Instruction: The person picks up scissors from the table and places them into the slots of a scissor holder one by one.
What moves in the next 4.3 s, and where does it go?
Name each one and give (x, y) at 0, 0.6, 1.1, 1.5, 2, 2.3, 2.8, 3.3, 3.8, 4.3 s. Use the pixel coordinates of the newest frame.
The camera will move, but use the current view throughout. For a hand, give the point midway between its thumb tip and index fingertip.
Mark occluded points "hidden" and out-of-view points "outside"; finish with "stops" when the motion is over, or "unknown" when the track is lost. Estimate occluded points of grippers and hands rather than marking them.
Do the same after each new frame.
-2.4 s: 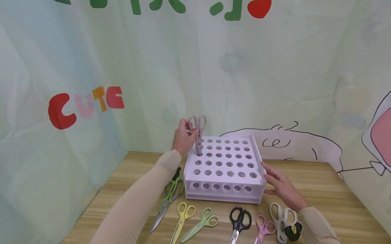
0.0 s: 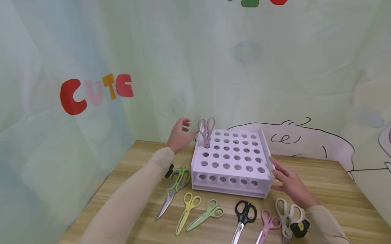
green and gray kitchen shears: (173, 191) (173, 191) (173, 191) (173, 191) (173, 191) (174, 191) (174, 190) (172, 189) (171, 185) (171, 176)
left hand: (186, 127) (173, 148) (172, 170) (174, 174) (174, 176) (173, 173) (174, 173) (172, 169) (171, 164) (170, 160)

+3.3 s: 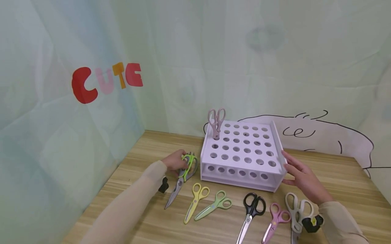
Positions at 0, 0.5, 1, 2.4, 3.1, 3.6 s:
green and gray kitchen shears: (181, 180) (179, 176) (180, 167) (193, 137) (202, 128) (208, 120)
left hand: (181, 161) (179, 156) (179, 151) (190, 117) (195, 108) (197, 102)

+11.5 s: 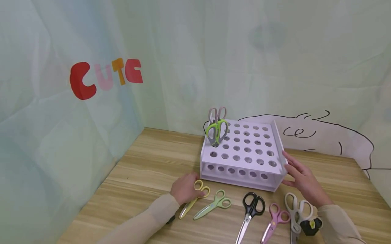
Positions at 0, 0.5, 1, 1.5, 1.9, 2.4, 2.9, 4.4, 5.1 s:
yellow craft scissors: (195, 199) (194, 198) (195, 196) (198, 182) (199, 173) (203, 154) (207, 139) (214, 143) (214, 151)
left hand: (195, 186) (194, 186) (194, 184) (196, 171) (198, 162) (200, 145) (199, 130) (209, 137) (210, 145)

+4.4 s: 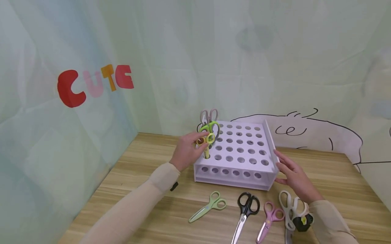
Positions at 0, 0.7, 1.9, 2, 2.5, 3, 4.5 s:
yellow craft scissors: (206, 145) (207, 152) stops
left hand: (202, 139) (202, 147) (202, 149) (202, 148) (200, 148) (201, 159) (209, 198)

